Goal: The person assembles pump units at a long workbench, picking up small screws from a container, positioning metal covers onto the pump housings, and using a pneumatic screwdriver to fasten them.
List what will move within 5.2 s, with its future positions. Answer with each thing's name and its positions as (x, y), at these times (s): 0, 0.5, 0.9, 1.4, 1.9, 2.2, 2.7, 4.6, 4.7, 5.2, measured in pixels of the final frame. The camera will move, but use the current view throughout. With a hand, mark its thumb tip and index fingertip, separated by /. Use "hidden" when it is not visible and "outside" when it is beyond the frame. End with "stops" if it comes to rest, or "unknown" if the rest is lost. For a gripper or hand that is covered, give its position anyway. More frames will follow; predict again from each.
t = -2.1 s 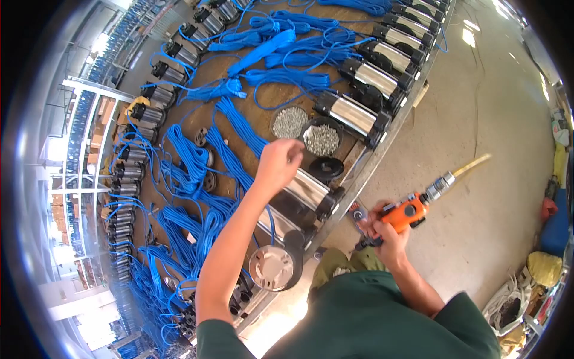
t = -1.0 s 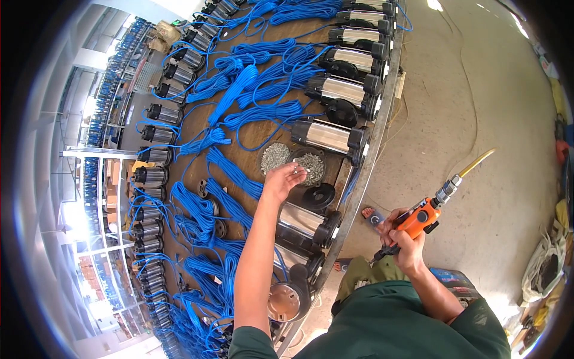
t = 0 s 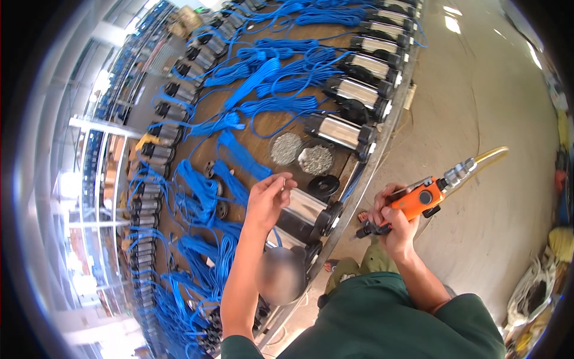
orange pneumatic screwdriver: (416, 200) (297, 262) (270, 272) (298, 250) (285, 263) (283, 268) (272, 263) (252, 255) (252, 254) (250, 291)
handful of small screws: (287, 184) (265, 267) (263, 282) hidden hidden hidden (251, 302) hidden hidden (256, 292)
left hand: (282, 180)/(289, 176) (254, 268)/(261, 262) (258, 283)/(262, 279) (287, 276)/(287, 281) (276, 288)/(269, 279) (276, 288)/(268, 279) (248, 304)/(245, 296) (257, 282)/(253, 271) (249, 285)/(251, 277) (248, 293)/(256, 293)
right hand: (385, 209)/(388, 191) (276, 265)/(266, 239) (260, 278)/(249, 254) (286, 262)/(278, 250) (274, 275)/(266, 262) (274, 277)/(266, 267) (265, 271)/(254, 259) (246, 271)/(239, 262) (246, 270)/(239, 261) (244, 294)/(231, 278)

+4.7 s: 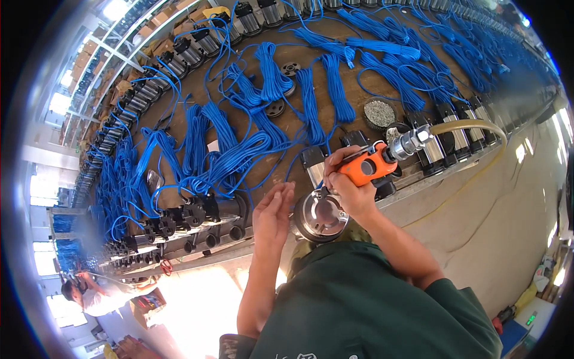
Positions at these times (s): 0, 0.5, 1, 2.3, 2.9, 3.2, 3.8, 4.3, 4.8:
orange pneumatic screwdriver: (368, 166) (399, 197) (407, 195) (412, 187) (410, 164) stops
steel pump with metal cover: (322, 215) (322, 215) (322, 215) (327, 213) (307, 210) (281, 227) (257, 186) (257, 189) (254, 194)
left hand: (277, 194)/(283, 188) (293, 201)/(301, 207) (297, 204)/(307, 209) (339, 232)/(312, 190) (316, 232)/(302, 190) (295, 253)/(247, 226) outside outside outside
right hand: (330, 176)/(334, 162) (356, 198)/(364, 170) (366, 200)/(373, 172) (374, 197)/(370, 176) (407, 172)/(402, 175) (301, 186)/(281, 202) (257, 214)/(247, 186) (270, 218)/(267, 188) (319, 283)/(314, 273)

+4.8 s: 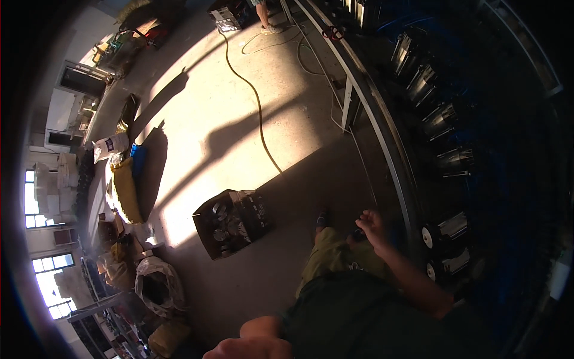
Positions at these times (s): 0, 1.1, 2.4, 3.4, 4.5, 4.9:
steel pump with white impeller: (447, 230) (447, 230) (447, 230) (447, 230) (515, 240) (478, 272)
stack of round metal covers: hidden (222, 209) (487, 325) (480, 298) stops
round metal cover: hidden (242, 216) (472, 341) (476, 329) stops
left hand: outside (221, 214)/(219, 203) (473, 340)/(504, 322) unknown
right hand: (358, 221)/(363, 213) (238, 225)/(236, 215) (467, 346)/(473, 345) (438, 283)/(455, 273) (485, 262)/(488, 261) (475, 305)/(474, 298)

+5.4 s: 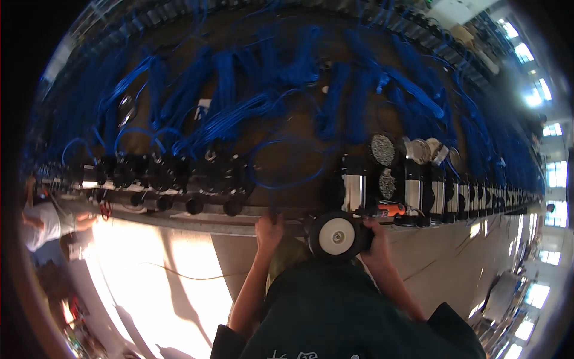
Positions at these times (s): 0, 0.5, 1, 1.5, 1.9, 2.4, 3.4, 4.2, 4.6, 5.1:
orange pneumatic screwdriver: (390, 209) (390, 209) (390, 209) (390, 209) (390, 209) (390, 209) (390, 209) (391, 210) (406, 206) (452, 234)
steel pump with white impeller: (338, 237) (377, 236) (411, 238) (411, 238) (391, 237) (379, 236) (348, 239) stops
black round pump cover: (330, 195) (326, 184) (313, 230) (334, 237) (332, 237) (332, 238) (341, 239) stops
handful of silver screws: hidden hidden hidden hidden hidden hidden (375, 148) (394, 185) (369, 200) (354, 227)
left hand: (280, 214)/(277, 214) (338, 196)/(327, 198) (326, 254)/(320, 216) (346, 257)/(339, 243) (348, 255)/(336, 245) (352, 255)/(334, 242) (337, 244)/(330, 231) (393, 164)/(404, 173) (369, 184)/(376, 183) (361, 206)/(366, 207)
right hand: (365, 224)/(361, 219) (374, 234)/(376, 223) (392, 225)/(387, 220) (382, 222)/(380, 217) (373, 227)/(372, 220) (373, 228)/(372, 220) (374, 157)/(376, 151) (399, 210)/(395, 216) (407, 204)/(401, 202) (455, 226)/(456, 203)

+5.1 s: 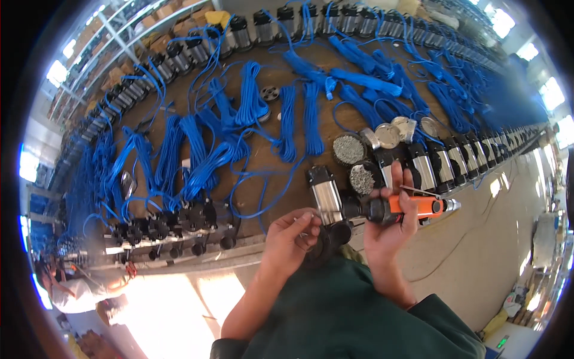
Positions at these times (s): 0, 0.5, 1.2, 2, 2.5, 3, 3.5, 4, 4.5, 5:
orange pneumatic screwdriver: (413, 206) (436, 277) (496, 257) (469, 198) (424, 255) (391, 281) (356, 206) (334, 212) (338, 208) (343, 231)
steel pump with white impeller: (325, 242) (325, 242) (325, 242) (325, 242) (325, 242) (325, 242) (325, 242) (313, 245) (314, 243) (315, 238)
handful of silver screws: (307, 230) (318, 194) (331, 154) (331, 196) (309, 237) (296, 227) hidden hidden hidden hidden
left hand: (306, 210)/(314, 210) (345, 147)/(346, 149) (329, 149)/(341, 146) (333, 178)/(339, 176) (302, 230)/(310, 230) (288, 217)/(296, 224) (310, 210)/(310, 221) (317, 268)/(283, 232) (317, 264)/(285, 233) (297, 256)/(277, 238)
right hand: (409, 196)/(408, 172) (434, 271)/(439, 254) (490, 245)/(506, 226) (469, 188)/(472, 176) (408, 245)/(424, 213) (369, 260)/(391, 231) (322, 208)/(325, 190) (304, 219)/(302, 201) (307, 215)/(305, 198) (300, 220)/(300, 202)

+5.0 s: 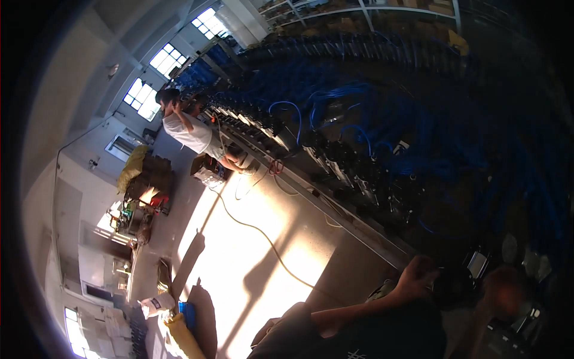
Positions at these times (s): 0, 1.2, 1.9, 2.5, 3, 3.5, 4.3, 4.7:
orange pneumatic screwdriver: (504, 292) (517, 316) (472, 311) (477, 308) (514, 290) (511, 288) (522, 295) (519, 292)
left hand: (435, 287)/(436, 263) (444, 292)/(445, 293) (439, 305)/(445, 291) (441, 303)/(443, 291) (416, 271)/(423, 269) (429, 253)/(434, 256) (479, 252)/(476, 259) (477, 250)/(476, 252)
right hand: (491, 264)/(502, 252) (497, 314)/(509, 290) (450, 299)/(457, 290) (458, 298)/(469, 282) (497, 277)/(508, 261) (500, 274)/(503, 263) (508, 282)/(519, 272) (507, 279)/(515, 271)

